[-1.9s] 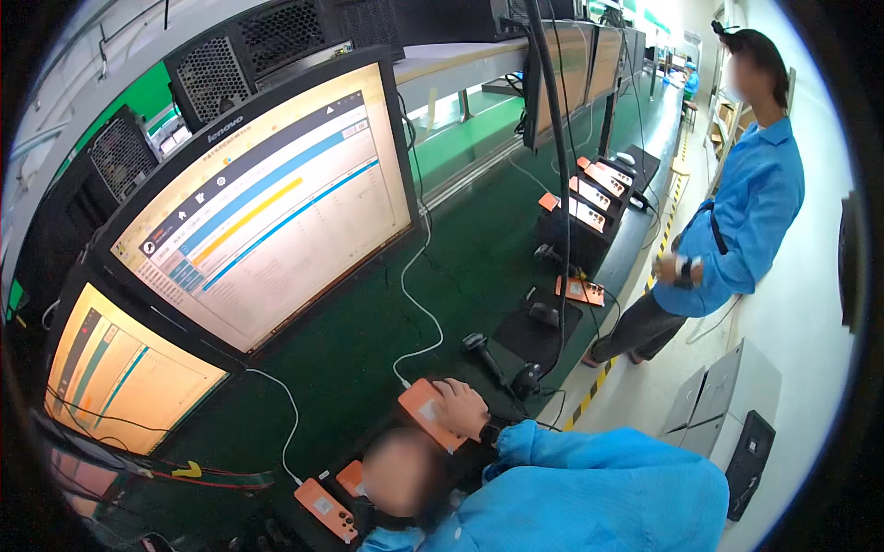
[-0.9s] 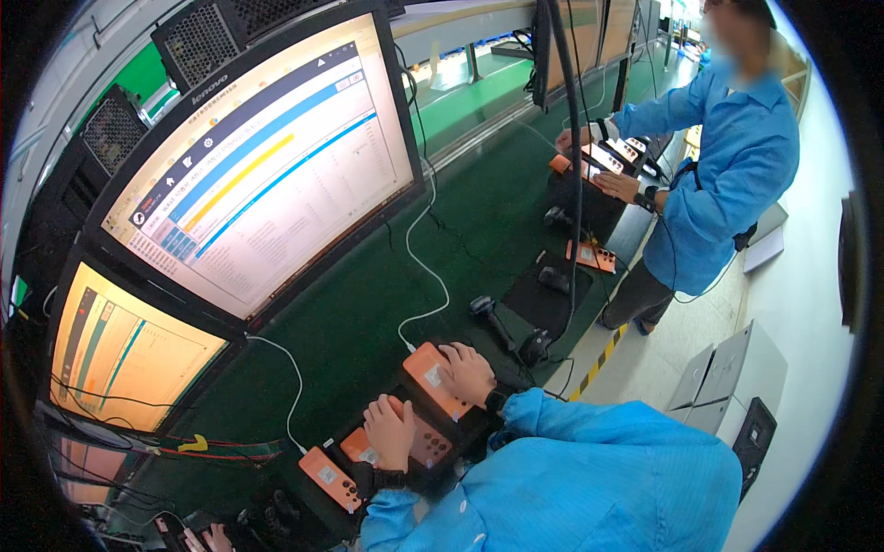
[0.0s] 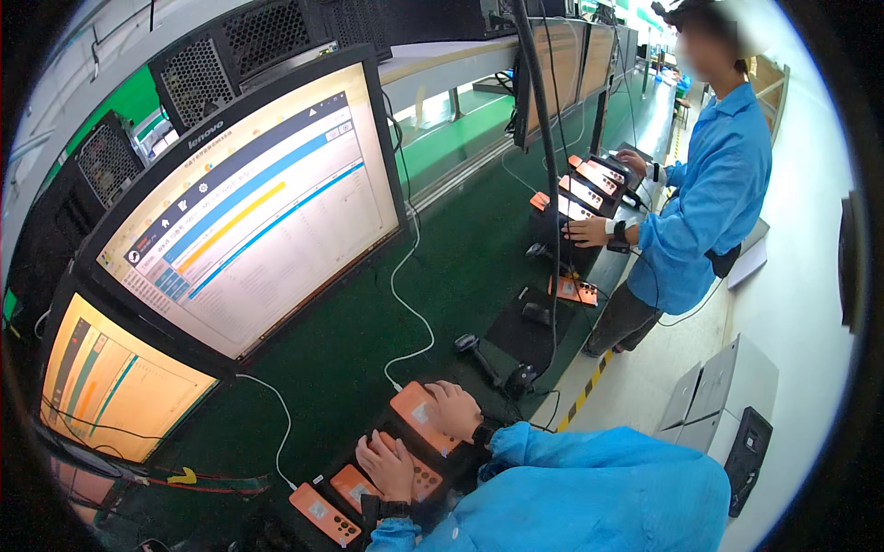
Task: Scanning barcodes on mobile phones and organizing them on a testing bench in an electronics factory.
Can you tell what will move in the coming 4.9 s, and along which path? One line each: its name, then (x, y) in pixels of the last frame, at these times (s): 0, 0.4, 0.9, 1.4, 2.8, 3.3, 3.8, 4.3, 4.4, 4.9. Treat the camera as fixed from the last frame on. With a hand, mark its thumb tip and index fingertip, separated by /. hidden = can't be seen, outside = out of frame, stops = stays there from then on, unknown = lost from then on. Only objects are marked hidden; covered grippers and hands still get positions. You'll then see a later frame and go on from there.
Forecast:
orange phone with barcode label: (425, 418) (425, 418) (425, 418) (425, 418) (429, 429) (427, 448) (404, 443) stops
white USB cable: (395, 290) (395, 290) (395, 290) (395, 290) (395, 312) (413, 338) (415, 325) (416, 321) (415, 320) (423, 308)
right hand: (428, 407)/(430, 384) (423, 408)/(423, 387) (433, 402)/(434, 380) (432, 403)/(435, 380) (405, 402)/(409, 400) (425, 413)/(430, 413) (409, 397)/(417, 396) (405, 396)/(413, 395) (404, 395)/(411, 395) (423, 352)/(420, 356)

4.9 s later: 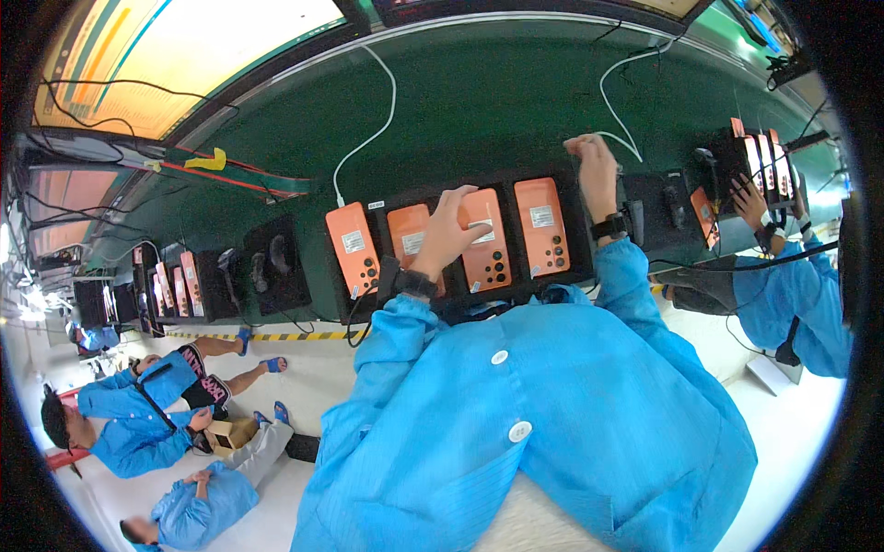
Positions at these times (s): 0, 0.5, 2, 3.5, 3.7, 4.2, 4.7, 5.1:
orange phone with barcode label: (483, 240) (483, 240) (475, 225) (477, 225) (476, 227) (504, 243) stops
black barcode scanner: (606, 175) (600, 171) (514, 219) (507, 221) (523, 208) (597, 187) stops
white USB cable: (609, 105) (618, 107) (592, 125) (590, 126) (590, 124) (626, 112) (556, 97) (553, 95)
left hand: (490, 229)/(474, 190) (487, 229)/(471, 190) (477, 207)/(449, 171) (475, 209)/(453, 176) (476, 211)/(455, 178) (510, 221)/(500, 198) (510, 231)/(508, 213) (511, 229)/(508, 214)
right hand: (584, 144)/(575, 145) (592, 186)/(611, 182) (525, 248)/(539, 225) (514, 253)/(531, 234) (533, 237)/(553, 216) (599, 199)/(608, 197) (529, 210)/(521, 202) (522, 211)/(514, 205)

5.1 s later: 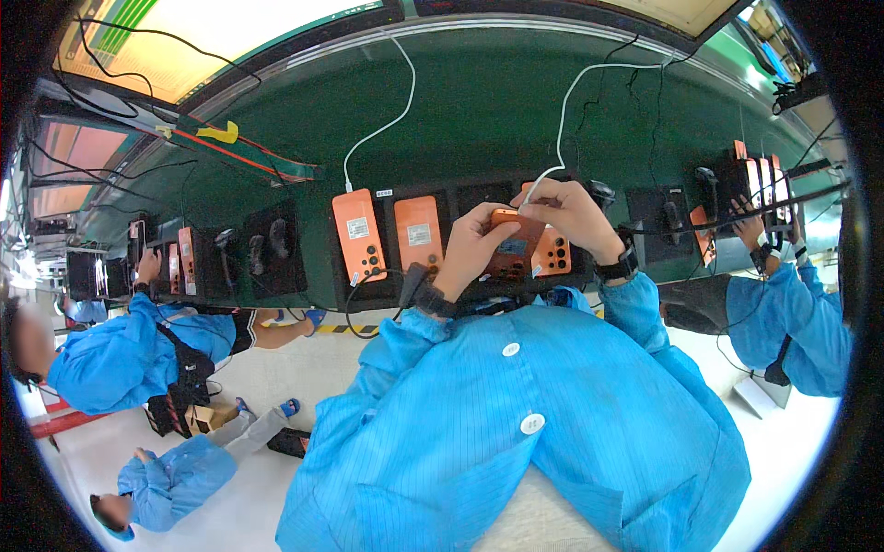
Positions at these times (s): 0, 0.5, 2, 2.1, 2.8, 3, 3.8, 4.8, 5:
orange phone with barcode label: (512, 243) (491, 219) (492, 202) stops
black barcode scanner: hidden hidden (329, 211) (329, 211) (292, 229) (316, 256) (405, 262) hidden hidden
white USB cable: (565, 102) (563, 76) (556, 84) stops
white USB cable: (403, 115) (403, 115) (413, 125) (411, 123) (424, 104) (451, 98) (449, 106) (441, 115) (441, 106)
left hand: (516, 227)/(513, 213) (425, 233)/(420, 225) (337, 258)/(331, 258) (340, 257)/(335, 258) (315, 238)/(314, 242) (336, 269)/(337, 280) (421, 277)/(414, 281) (348, 229)/(347, 223) (324, 226)/(316, 220)
right hand: (528, 209)/(520, 203) (470, 169)/(472, 152) (356, 201)/(364, 198) (354, 197)/(363, 199) (369, 187)/(378, 179) (428, 224)/(435, 191) (432, 234)/(437, 196) (412, 222)/(412, 212) (417, 212)/(417, 202)

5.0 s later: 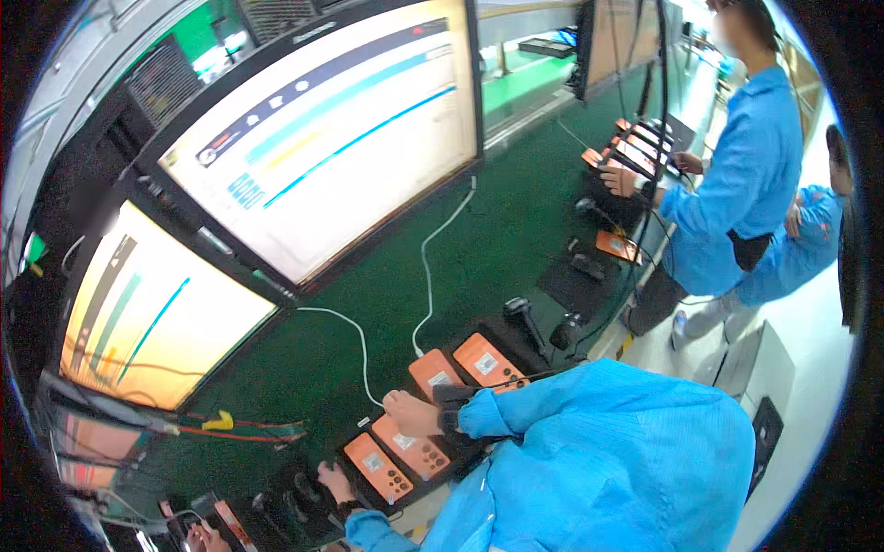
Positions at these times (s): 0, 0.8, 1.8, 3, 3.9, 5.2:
orange phone with barcode label: (412, 446) (414, 456) (389, 427) (395, 423) stops
black barcode scanner: hidden hidden hidden (686, 149) (667, 152) (649, 144)
white USB cable: (360, 334) (388, 334) (347, 332) stops
left hand: (335, 464)/(325, 462) (408, 450)/(393, 446) (380, 418)/(356, 417) (664, 284)/(660, 287) (619, 168)/(593, 154) (612, 161)/(602, 160)
right hand: (394, 420)/(389, 413) (391, 441)/(386, 437) (414, 434)/(409, 424) (671, 275)/(665, 278) (668, 177)/(668, 178) (648, 160)/(648, 150)

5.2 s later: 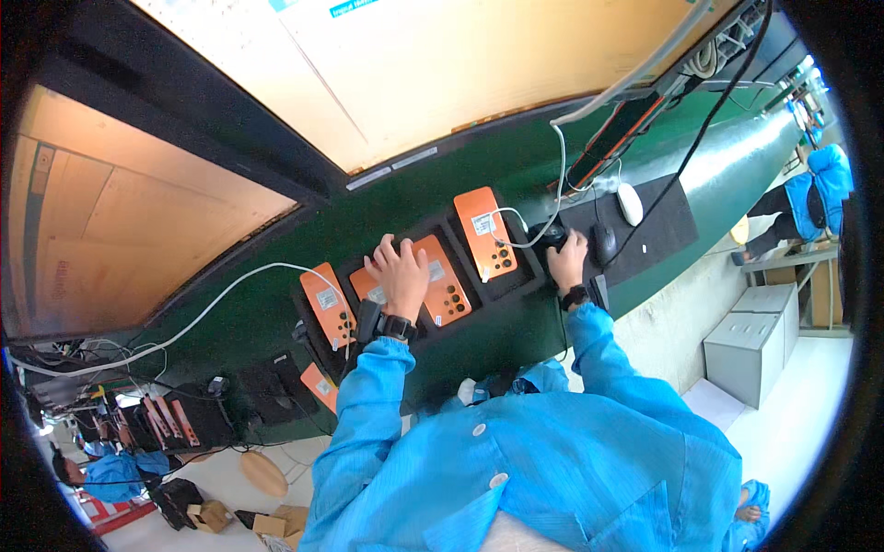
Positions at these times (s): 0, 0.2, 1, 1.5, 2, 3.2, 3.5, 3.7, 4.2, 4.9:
orange phone with barcode label: (439, 282) (439, 282) (452, 293) (445, 280) (419, 267) stops
black barcode scanner: (301, 334) (301, 334) (301, 334) (301, 334) (301, 334) (311, 334) (305, 376) (362, 368) (373, 326) (354, 310)
white USB cable: (559, 193) (560, 193) (430, 358) (477, 282) (388, 242) stops
white USB cable: (221, 295) (221, 295) (221, 295) (221, 295) (260, 273) (297, 289) (251, 291) (262, 286) (263, 274) (235, 275)
left hand: (424, 254)/(408, 244) (429, 255)/(410, 243) (451, 281)/(425, 259) (421, 294)/(398, 279) (353, 384)/(348, 380) (324, 341)/(319, 339) (333, 380)/(329, 376) (388, 378)/(386, 379) (398, 338)/(399, 340) (374, 319)/(370, 323)
right hand: (556, 246)/(572, 227) (523, 228)/(522, 212) (450, 269)/(444, 261) (447, 258)/(443, 239) (341, 262)/(350, 236) (466, 377)/(463, 377) (394, 284)/(383, 259) (396, 280)/(384, 251) stops

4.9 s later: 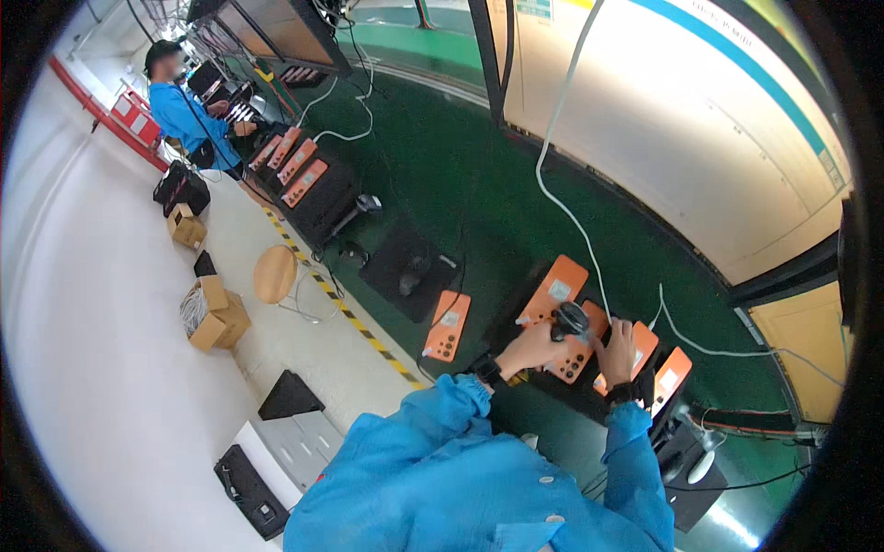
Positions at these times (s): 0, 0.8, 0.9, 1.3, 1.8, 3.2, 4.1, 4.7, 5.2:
orange phone with barcode label: (579, 342) (579, 342) (577, 341) (585, 353) (581, 359) (588, 313) stops
orange phone with barcode label: (552, 294) (552, 294) (552, 294) (552, 294) (552, 294) (542, 315) (542, 311) hidden hidden
black barcode scanner: (569, 322) (512, 285) (505, 280) (505, 280) (505, 280) (505, 280) (505, 280) (505, 280) hidden
white USB cable: (550, 196) (576, 195) (559, 200) (559, 223) (671, 295) (641, 255) (641, 255) hidden hidden
left hand: (566, 341)/(554, 337) (540, 283)/(532, 268) (584, 320)/(577, 288) (598, 345)/(595, 331) (594, 359)/(591, 344) (516, 354)/(518, 328) (412, 466)/(406, 466) (329, 414)/(335, 416) (323, 382)/(328, 381)
right hand: (598, 338)/(613, 320) (588, 327)/(589, 325) (588, 332)/(586, 327) (602, 388)/(608, 391) (609, 345)/(611, 336) (643, 339)/(652, 327) (499, 450)/(499, 439) (337, 371)/(343, 363) (292, 275)/(297, 270)

